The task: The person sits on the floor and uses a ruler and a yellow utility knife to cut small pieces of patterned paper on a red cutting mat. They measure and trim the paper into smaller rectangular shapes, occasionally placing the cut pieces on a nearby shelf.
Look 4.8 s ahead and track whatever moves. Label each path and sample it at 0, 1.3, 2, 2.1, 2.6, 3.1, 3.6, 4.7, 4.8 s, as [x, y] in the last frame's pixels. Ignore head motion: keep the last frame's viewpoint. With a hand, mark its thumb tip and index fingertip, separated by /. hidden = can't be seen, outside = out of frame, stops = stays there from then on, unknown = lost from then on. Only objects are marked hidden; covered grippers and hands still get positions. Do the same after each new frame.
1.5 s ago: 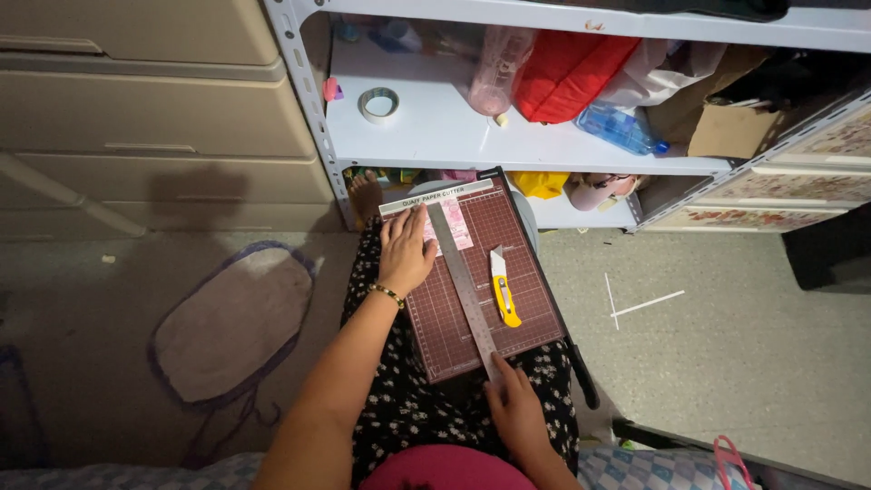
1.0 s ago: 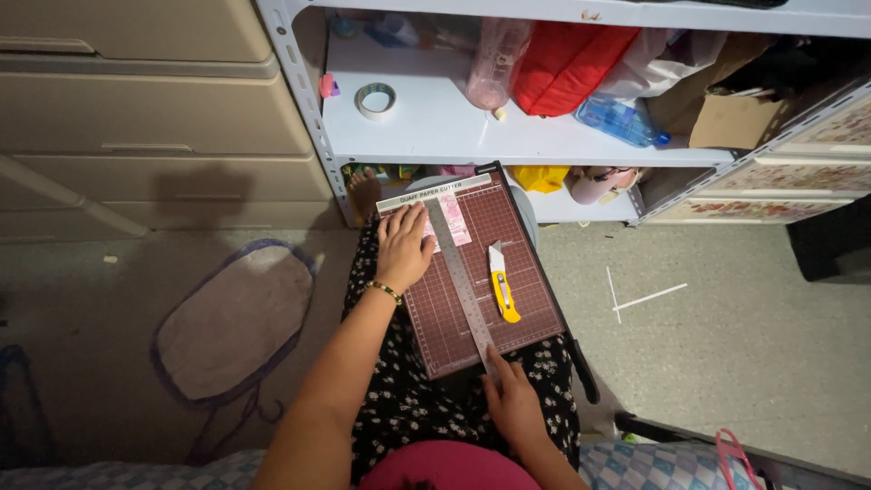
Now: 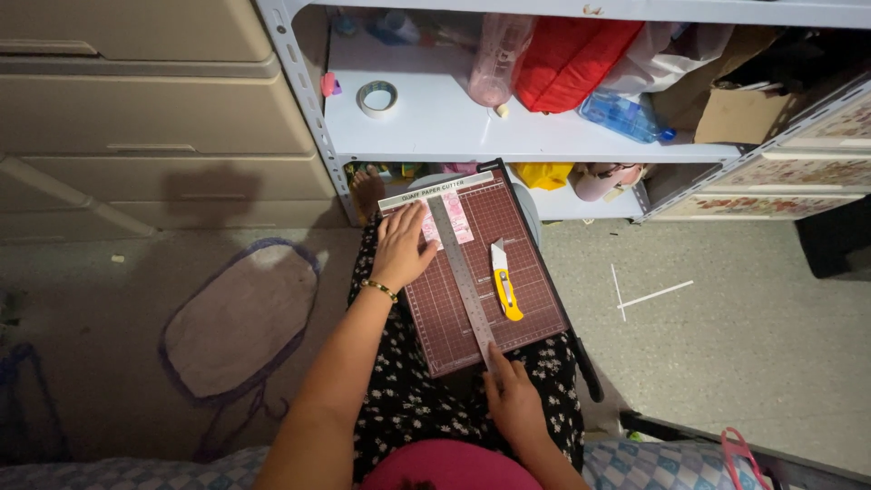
pink patterned paper with white back: [446, 220] [388, 240] [416, 233] [418, 234] [427, 228] [434, 222] stops
long metal ruler: [464, 283] [441, 299] [450, 294] [453, 293] [459, 291] stops
left hand: [437, 240]/[427, 206] [379, 239]/[384, 236] [408, 240]/[386, 216] [411, 238]/[385, 213] [420, 233]/[406, 213] [425, 229]/[414, 207] [426, 230]/[414, 207] [443, 243]/[430, 206] [444, 245]/[430, 207]

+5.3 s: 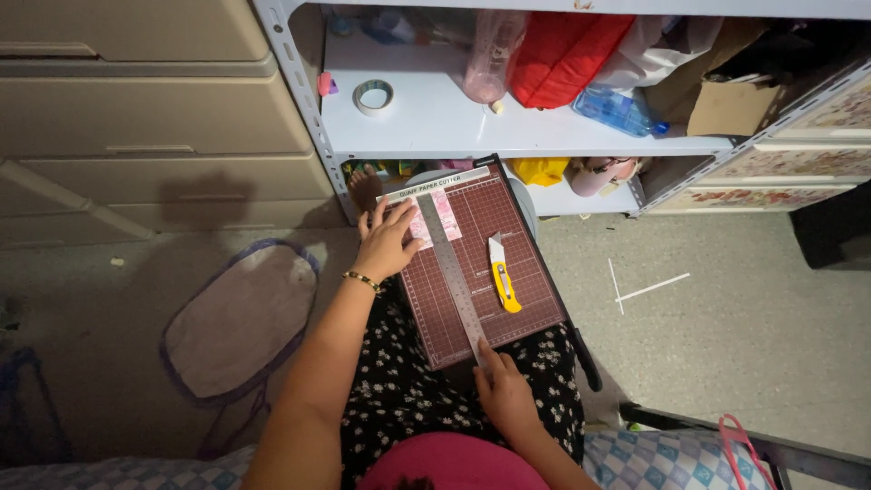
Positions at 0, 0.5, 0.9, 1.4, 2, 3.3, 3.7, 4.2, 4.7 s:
long metal ruler: [456, 282] [458, 281] [457, 281] [456, 282] [458, 283] [461, 293] [448, 269] stops
yellow utility knife: [504, 275] [504, 275] [504, 275] [504, 275] [504, 275] [486, 240] [493, 249] stops
left hand: [422, 240]/[416, 207] [423, 240]/[398, 194] [426, 244]/[410, 208] [422, 257]/[411, 210] [445, 245]/[429, 204] stops
right hand: [477, 372]/[482, 339] [477, 371]/[483, 336] [477, 372]/[482, 337] [477, 372]/[481, 338] [477, 373]/[482, 337] [484, 253]/[493, 246] [449, 281]/[456, 254] [443, 281]/[446, 265] [445, 280]/[448, 265]

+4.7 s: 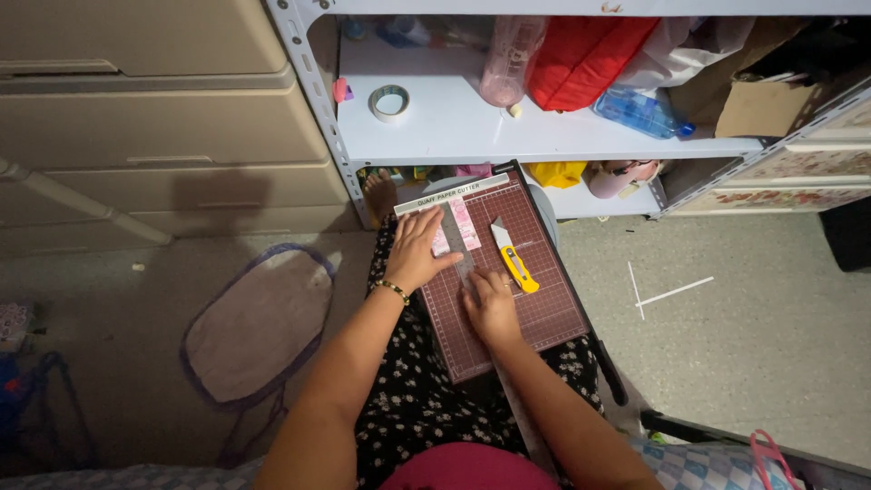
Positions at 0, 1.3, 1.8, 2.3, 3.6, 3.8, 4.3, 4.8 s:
pink patterned paper with white back: [455, 225] [458, 224] [459, 225] [460, 224] [420, 256] [467, 286] [515, 357] [488, 294]
long metal ruler: [467, 275] [471, 279] [477, 290] [475, 292] [537, 274] [555, 227] [608, 251] [566, 232]
left hand: [463, 259]/[442, 213] [451, 250]/[442, 216] [451, 246]/[445, 212] [450, 247]/[445, 213] [415, 273]/[376, 239] [452, 318]/[415, 252] [501, 416]/[496, 348] [478, 321]/[470, 281]
right hand: [464, 290]/[468, 274] [470, 318]/[477, 292] [497, 388]/[507, 348] [496, 390]/[505, 349] [530, 364]/[539, 356] [533, 321]/[531, 308] [542, 344]/[552, 321] [549, 344]/[561, 322]

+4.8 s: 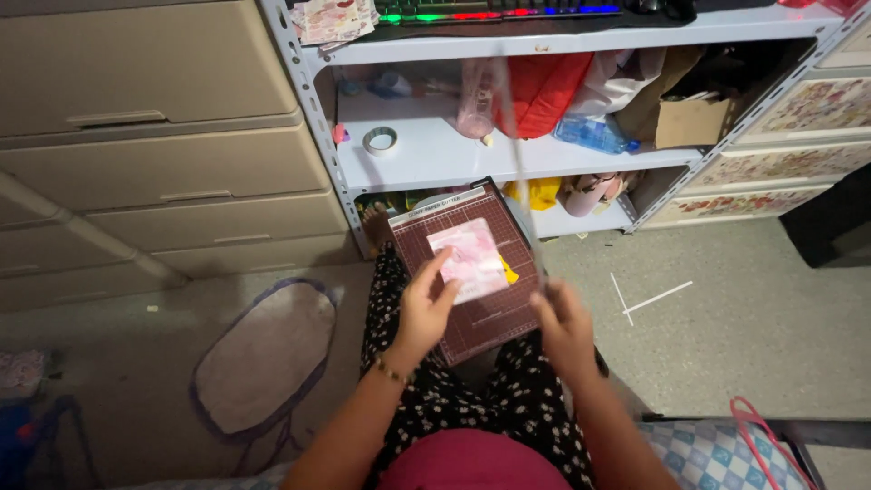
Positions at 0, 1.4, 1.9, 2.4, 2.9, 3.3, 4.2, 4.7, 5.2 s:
pink patterned paper with white back: [468, 260] [446, 229] [446, 228] [447, 228] [447, 228] [445, 228] [447, 229] [424, 259] [491, 261]
long metal ruler: [525, 207] [458, 228] [450, 222] [448, 225] [445, 230] [447, 228] [447, 227] [483, 188] [502, 126]
left hand: [462, 284]/[452, 251] [436, 243]/[432, 223] [436, 243]/[431, 223] [435, 242]/[430, 222] [436, 241]/[428, 222] [434, 241]/[428, 221] [435, 242]/[425, 221] [416, 269]/[394, 248] [470, 281]/[450, 223]
right hand: [523, 300]/[532, 284] [490, 360]/[495, 330] [482, 355]/[487, 323] [482, 357]/[488, 323] [481, 366]/[487, 329] [483, 359]/[486, 324] [481, 364]/[485, 329] [507, 315]/[512, 315] [502, 255]/[514, 246]

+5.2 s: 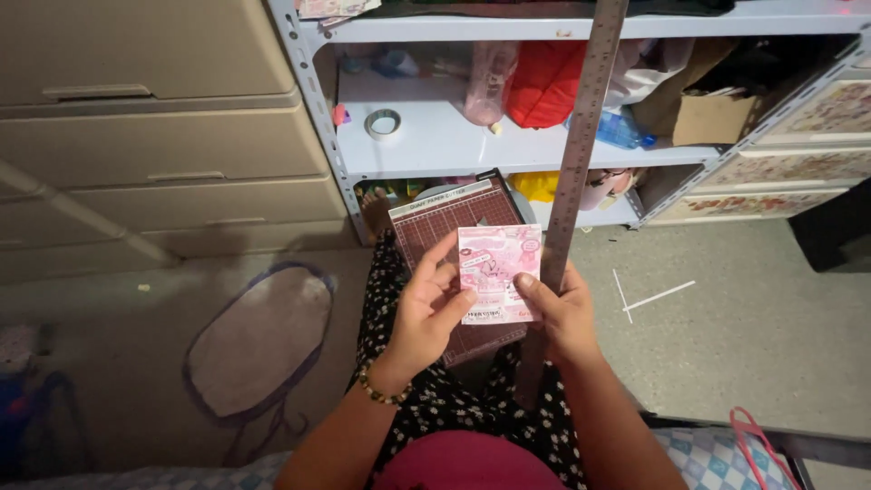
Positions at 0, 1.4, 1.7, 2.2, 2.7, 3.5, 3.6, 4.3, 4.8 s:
pink patterned paper with white back: [499, 275] [430, 260] [461, 260] [470, 285] [500, 323] [507, 298] [508, 298] [514, 307] [529, 289]
long metal ruler: [568, 195] [495, 323] [495, 321] [581, 424] stops
yellow utility knife: [483, 222] [483, 222] [483, 222] [517, 251] [651, 353] [651, 377] [656, 369] [700, 373] [673, 434]
left hand: [476, 297]/[457, 231] [417, 275]/[414, 244] [461, 277]/[440, 239] [479, 301]/[472, 269] [501, 330]/[494, 280] [490, 323]/[498, 306] [470, 307]/[488, 293] [499, 321]/[507, 305] [506, 315]/[497, 289]
right hand: [512, 269]/[525, 259] [506, 366]/[515, 342] [501, 312]/[517, 298] [520, 255]/[510, 259] [535, 309]/[554, 313] [530, 295]/[526, 298] [545, 299]/[539, 303] [543, 307]/[569, 315] [555, 363]/[553, 335]

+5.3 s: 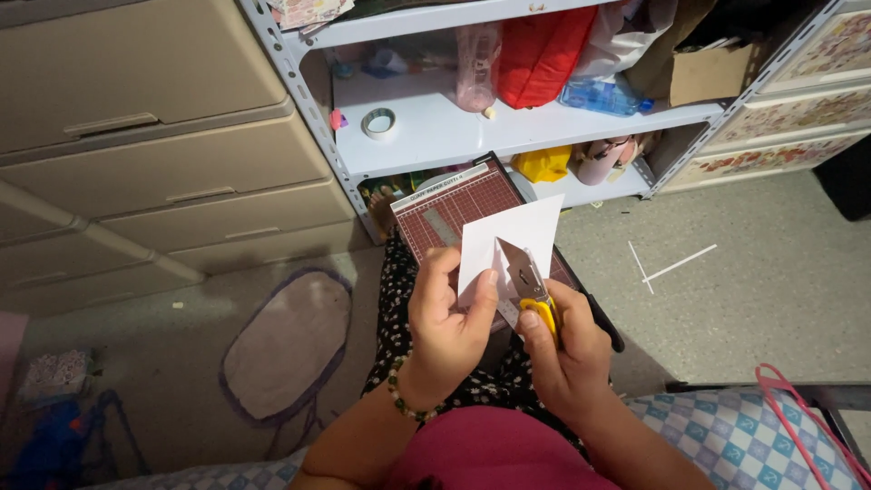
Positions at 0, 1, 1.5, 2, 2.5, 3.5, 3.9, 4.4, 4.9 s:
yellow utility knife: [532, 298] [519, 295] [517, 297] [514, 300] [520, 300] [522, 299] [519, 301] [516, 299] [547, 301]
left hand: [488, 276]/[473, 256] [484, 274]/[471, 253] [483, 274]/[470, 252] [481, 276]/[466, 249] [473, 269]/[464, 243] [476, 268]/[470, 253] [474, 267]/[470, 256] [473, 267]/[467, 252] [479, 262]/[467, 239]
right hand: [532, 318]/[535, 287] [523, 318]/[528, 278] [523, 321]/[525, 282] [523, 323]/[526, 285] [534, 315]/[524, 296] [527, 321]/[521, 285] [524, 324]/[524, 281] [523, 323]/[521, 282] [555, 290]/[539, 287]

